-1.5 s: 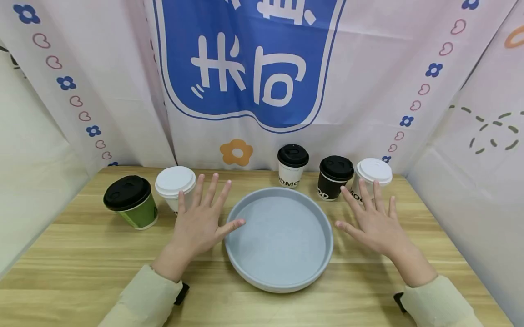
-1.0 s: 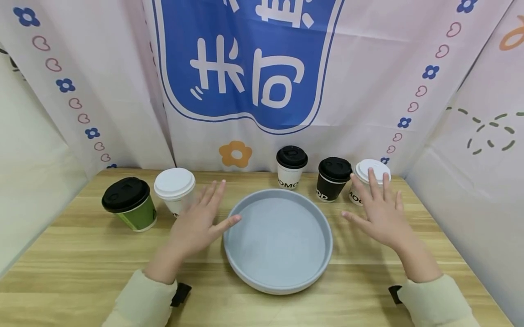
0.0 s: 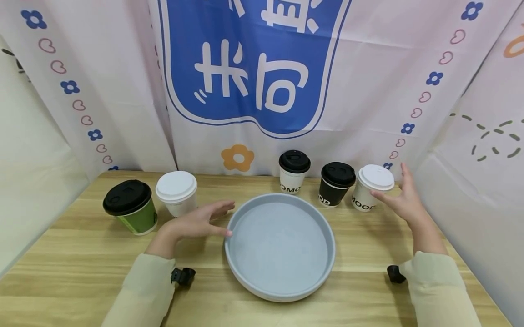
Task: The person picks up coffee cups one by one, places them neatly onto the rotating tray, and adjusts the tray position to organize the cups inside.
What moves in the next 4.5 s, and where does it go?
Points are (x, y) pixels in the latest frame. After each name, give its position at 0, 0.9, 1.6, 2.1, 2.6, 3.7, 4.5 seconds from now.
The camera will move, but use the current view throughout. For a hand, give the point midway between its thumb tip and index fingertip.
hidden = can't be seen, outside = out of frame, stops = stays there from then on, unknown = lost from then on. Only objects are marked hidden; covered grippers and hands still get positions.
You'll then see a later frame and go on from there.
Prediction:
white paper cup with white lid: (372, 186) (371, 187) (379, 187) (385, 183) (377, 182) (338, 196) (307, 222)
left hand: (226, 216) (227, 226) stops
right hand: (380, 175) (372, 177) (376, 179) (381, 177) (375, 178) (335, 191) (303, 215)

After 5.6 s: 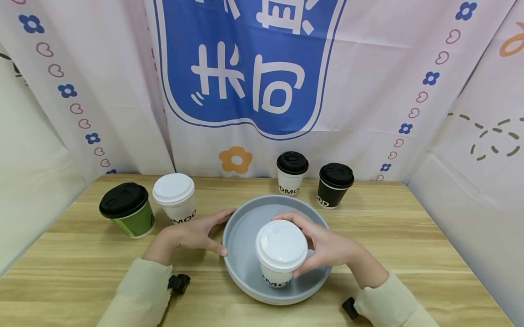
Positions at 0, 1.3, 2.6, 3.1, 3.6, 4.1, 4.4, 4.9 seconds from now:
right hand: (275, 246) (281, 244) (329, 204) (347, 179) (346, 170) (339, 173) (334, 175) (330, 176)

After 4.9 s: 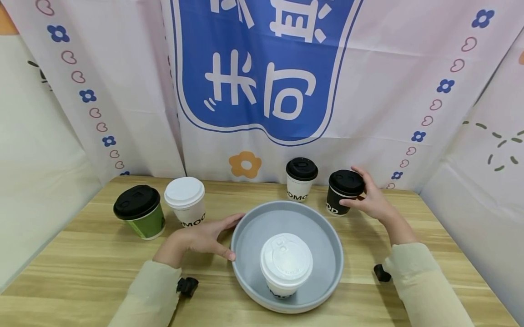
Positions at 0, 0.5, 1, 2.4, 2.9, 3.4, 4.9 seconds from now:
white paper cup with white lid: (286, 264) (286, 264) (286, 264) (283, 263) (276, 262) stops
black paper cup with black lid: (344, 193) (344, 192) (345, 193) (363, 198) stops
right hand: (340, 183) (339, 183) (341, 182) (358, 190) (359, 191) (359, 190) (354, 190)

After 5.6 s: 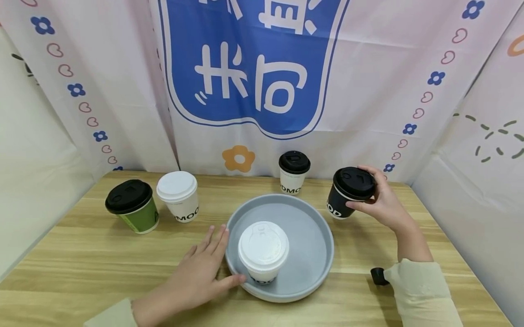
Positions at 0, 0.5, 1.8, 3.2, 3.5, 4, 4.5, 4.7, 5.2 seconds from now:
white paper cup with white lid: (264, 252) (260, 250) (249, 238) stops
black paper cup with black lid: (350, 193) (349, 192) (355, 191) (337, 200) (328, 209) (319, 223) (310, 236) (307, 240) (301, 253)
left hand: (231, 249) (229, 245) (228, 227) (224, 236) stops
right hand: (344, 184) (344, 185) (350, 183) (333, 192) (325, 202) (314, 216) (305, 230) (301, 233) (294, 245)

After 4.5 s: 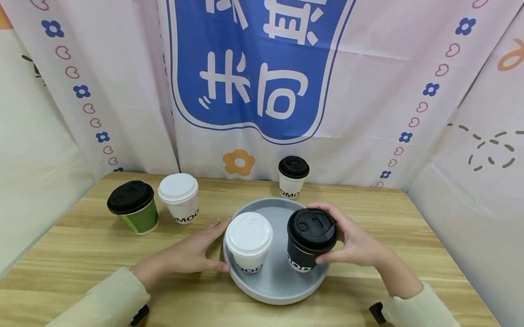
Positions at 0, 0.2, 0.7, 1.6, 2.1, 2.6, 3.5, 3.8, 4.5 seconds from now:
black paper cup with black lid: (309, 239) (307, 242) (300, 255) (294, 262) stops
right hand: (304, 232) (301, 235) (294, 247) (288, 257) (290, 256) (312, 236) (320, 176) (313, 171) (293, 168)

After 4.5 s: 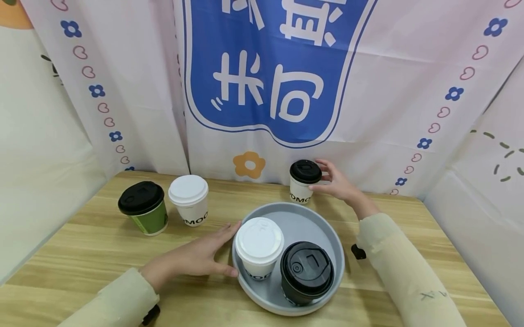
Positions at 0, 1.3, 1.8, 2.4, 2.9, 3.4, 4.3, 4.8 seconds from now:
white paper cup with black lid: (304, 182) (309, 183) (326, 184) (355, 192) (370, 204) (373, 220) stops
right hand: (305, 172) (303, 175) (320, 177) (347, 183) (362, 196) (366, 211) stops

